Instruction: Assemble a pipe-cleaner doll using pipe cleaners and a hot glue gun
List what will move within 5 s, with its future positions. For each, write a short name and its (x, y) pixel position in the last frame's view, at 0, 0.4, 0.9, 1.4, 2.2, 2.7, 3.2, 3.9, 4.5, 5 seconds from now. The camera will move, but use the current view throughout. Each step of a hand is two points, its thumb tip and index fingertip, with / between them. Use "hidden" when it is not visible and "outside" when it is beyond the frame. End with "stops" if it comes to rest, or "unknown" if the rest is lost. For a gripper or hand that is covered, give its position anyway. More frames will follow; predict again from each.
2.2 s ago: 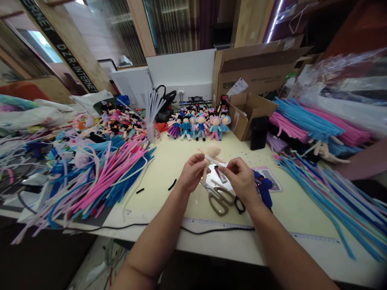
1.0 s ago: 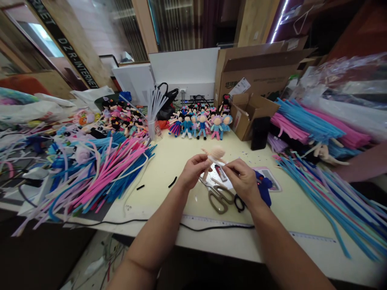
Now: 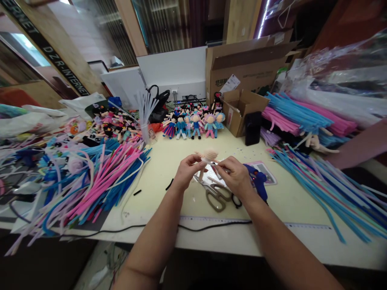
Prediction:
white pipe cleaner: (209, 162) (209, 162) (207, 162) (206, 162) (199, 164) (196, 163) (196, 163) (195, 162) (203, 159) (205, 159)
right hand: (217, 166)/(216, 169) (218, 166)/(217, 169) (213, 169)/(209, 163) (214, 169)/(208, 163) (201, 173)/(199, 177) (198, 171)/(195, 176) (197, 171)/(194, 176) (196, 171)/(192, 175) (211, 164)/(204, 161) (215, 163)/(211, 163)

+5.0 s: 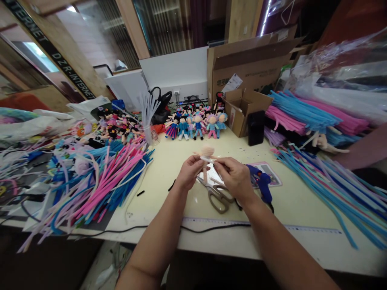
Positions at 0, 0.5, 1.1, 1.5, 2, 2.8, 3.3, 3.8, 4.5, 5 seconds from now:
beige pipe-cleaner doll: (206, 158) (206, 158) (196, 155) (207, 160) (209, 160) (211, 162) (209, 161) stops
white pipe cleaner: (207, 160) (208, 161) (200, 156) (207, 161) (209, 161) (210, 163) (209, 162) (209, 163) (210, 161) (209, 159)
left hand: (206, 161)/(203, 160) (206, 161)/(203, 161) (197, 157)/(193, 156) (207, 162)/(202, 161) (210, 164)/(206, 161) (213, 167)/(206, 163) (210, 163)/(205, 161) (209, 162)/(206, 161) (214, 165)/(204, 160) (212, 166)/(204, 158)
right hand: (217, 164)/(213, 164) (217, 164)/(214, 165) (226, 161)/(222, 162) (211, 165)/(210, 164) (215, 164)/(215, 166) (215, 165)/(215, 167) (215, 164)/(216, 165) (215, 162)/(217, 161) stops

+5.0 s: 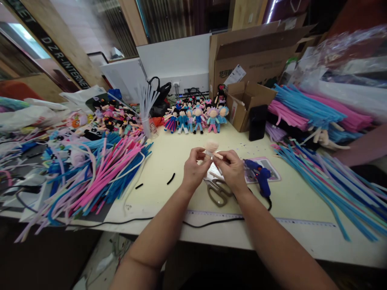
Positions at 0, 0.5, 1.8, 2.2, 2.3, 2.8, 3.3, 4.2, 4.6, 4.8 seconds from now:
beige pipe-cleaner doll: (210, 152) (208, 152) (201, 148) (198, 146) (198, 147) (202, 148) (210, 151) (206, 150) (201, 147) (201, 147)
white pipe cleaner: (209, 153) (209, 154) (199, 156) (195, 153) (197, 152) (200, 158) (209, 162) (203, 158) (198, 153) (199, 152)
left hand: (212, 160)/(204, 152) (210, 156)/(206, 152) (203, 152)/(202, 152) (199, 151)/(199, 151) (199, 152)/(199, 151) (202, 154)/(203, 154) (210, 158)/(210, 156) (209, 155)/(207, 155) (203, 153)/(202, 150) (202, 152)/(202, 150)
right hand: (215, 157)/(215, 156) (215, 158)/(214, 156) (293, 163)/(286, 168) (287, 183)/(290, 183) (289, 185)/(290, 185) (229, 176)/(230, 167) (212, 156)/(221, 136) (267, 149)/(268, 135) (255, 176)/(261, 165) (256, 169)/(257, 172)

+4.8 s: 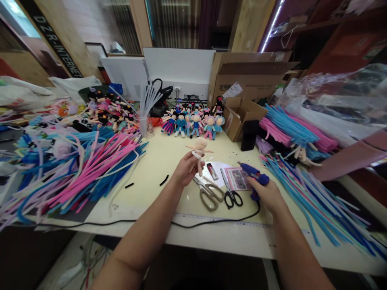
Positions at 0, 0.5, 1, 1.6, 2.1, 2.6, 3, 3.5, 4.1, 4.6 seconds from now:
white pipe cleaner: (197, 155) (198, 152) (201, 155) (204, 155) (204, 154) (204, 154) (203, 153) (200, 151) (196, 152) (194, 151)
blue hot glue gun: (256, 176) (226, 161) (222, 166) (221, 166) (221, 166) (223, 166) stops
right hand: (247, 177)/(247, 179) (217, 164)/(222, 168) (214, 167)/(221, 172) (213, 168)/(220, 172) (214, 167)/(222, 172) (215, 167)/(224, 173) (216, 167)/(225, 173) stops

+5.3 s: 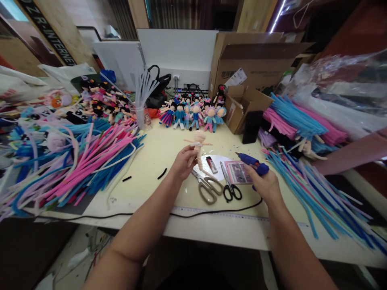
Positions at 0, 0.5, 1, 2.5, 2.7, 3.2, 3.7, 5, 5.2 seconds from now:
beige pipe-cleaner doll: (198, 145) (206, 150) (208, 151) stops
white pipe cleaner: (197, 145) (205, 156) stops
blue hot glue gun: (255, 165) (255, 174) stops
left hand: (198, 152)/(197, 149) (205, 157)/(205, 152) (207, 159)/(207, 154) (207, 159)/(207, 154) (207, 159)/(208, 155) stops
right hand: (245, 166)/(247, 168) (252, 161)/(249, 162) (212, 162)/(211, 160) (213, 159)/(223, 156) (213, 160)/(222, 154) (213, 159)/(220, 158) (213, 159)/(219, 161) (212, 161)/(217, 162) (212, 161)/(215, 159)

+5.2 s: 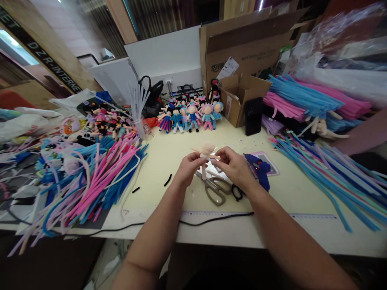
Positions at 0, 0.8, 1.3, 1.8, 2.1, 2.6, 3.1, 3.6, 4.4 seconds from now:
left hand: (207, 158)/(206, 158) (206, 157)/(206, 158) (200, 151)/(206, 157) (208, 158)/(206, 159) (206, 156)/(208, 157) (210, 158)/(208, 158) (211, 159)/(208, 159) (208, 159)/(207, 159) (213, 162)/(205, 153)
right hand: (213, 161)/(216, 159) (212, 162)/(216, 160) (214, 162)/(216, 159) (214, 161)/(216, 159) (213, 159)/(217, 161) (212, 160)/(215, 160) (213, 159)/(216, 160) (214, 159)/(213, 159) (216, 154)/(218, 156)

